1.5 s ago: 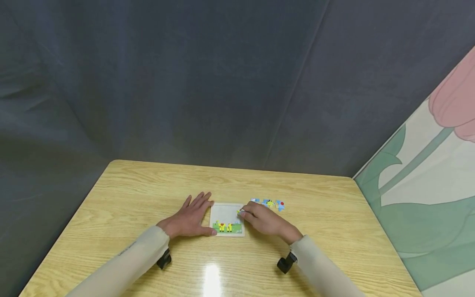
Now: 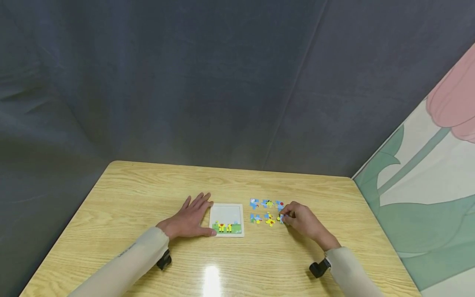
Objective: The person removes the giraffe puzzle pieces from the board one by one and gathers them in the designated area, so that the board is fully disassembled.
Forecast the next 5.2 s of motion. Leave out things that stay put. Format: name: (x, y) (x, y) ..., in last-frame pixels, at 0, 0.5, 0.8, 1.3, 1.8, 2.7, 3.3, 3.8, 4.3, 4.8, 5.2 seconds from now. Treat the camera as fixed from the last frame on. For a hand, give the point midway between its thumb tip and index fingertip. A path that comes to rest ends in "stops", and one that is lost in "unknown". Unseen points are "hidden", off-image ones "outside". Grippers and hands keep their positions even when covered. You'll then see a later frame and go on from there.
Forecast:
green corner puzzle piece with yellow and red edge: (217, 227) (217, 227) (217, 227) (217, 227) (216, 227) (217, 226) (217, 227) (224, 224) (244, 226) (257, 224) (259, 231)
right hand: (286, 217) (285, 218) (282, 216) (242, 221) (222, 230) (222, 228) (225, 221) (232, 218) (250, 220) (264, 220) (265, 227)

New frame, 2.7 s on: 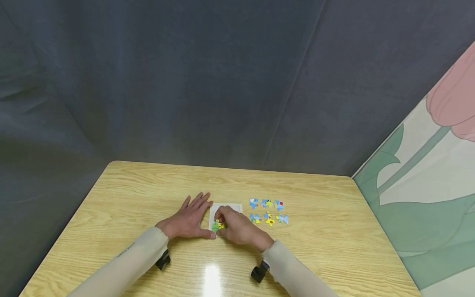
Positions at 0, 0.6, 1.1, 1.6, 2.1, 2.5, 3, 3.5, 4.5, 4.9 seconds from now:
green corner puzzle piece with yellow and red edge: (217, 226) (217, 227) (224, 223) (243, 226) (257, 223) (258, 231) (256, 232) hidden hidden hidden
right hand: (221, 227) (224, 221) (231, 218) (250, 219) (264, 219) (265, 227) (262, 227) (248, 227) (234, 232) (234, 232)

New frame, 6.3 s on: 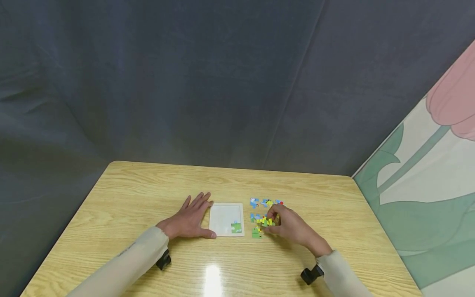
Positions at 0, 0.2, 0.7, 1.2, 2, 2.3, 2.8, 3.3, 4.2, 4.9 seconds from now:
green puzzle piece with yellow giraffe legs: (265, 222) (272, 223) (273, 230) (273, 231) (271, 230) hidden hidden hidden hidden (272, 232)
green corner puzzle piece with blue tab: (236, 228) (236, 228) (236, 228) (236, 228) (236, 228) (236, 228) (236, 228) (236, 227) (236, 227) (263, 225)
right hand: (272, 226) (277, 226) (278, 232) (278, 234) (275, 232) (265, 230) (242, 229) (237, 231) (240, 225) (268, 221)

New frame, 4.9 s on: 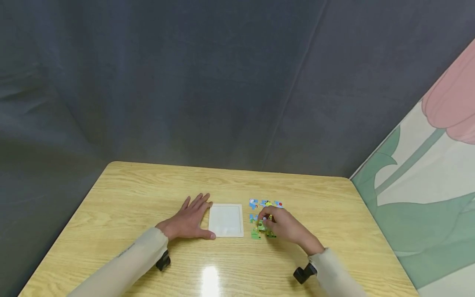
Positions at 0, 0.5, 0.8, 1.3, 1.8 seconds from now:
green corner puzzle piece with blue tab: (262, 225) (282, 226) (288, 230) stops
right hand: (266, 221) (287, 222) (293, 226) stops

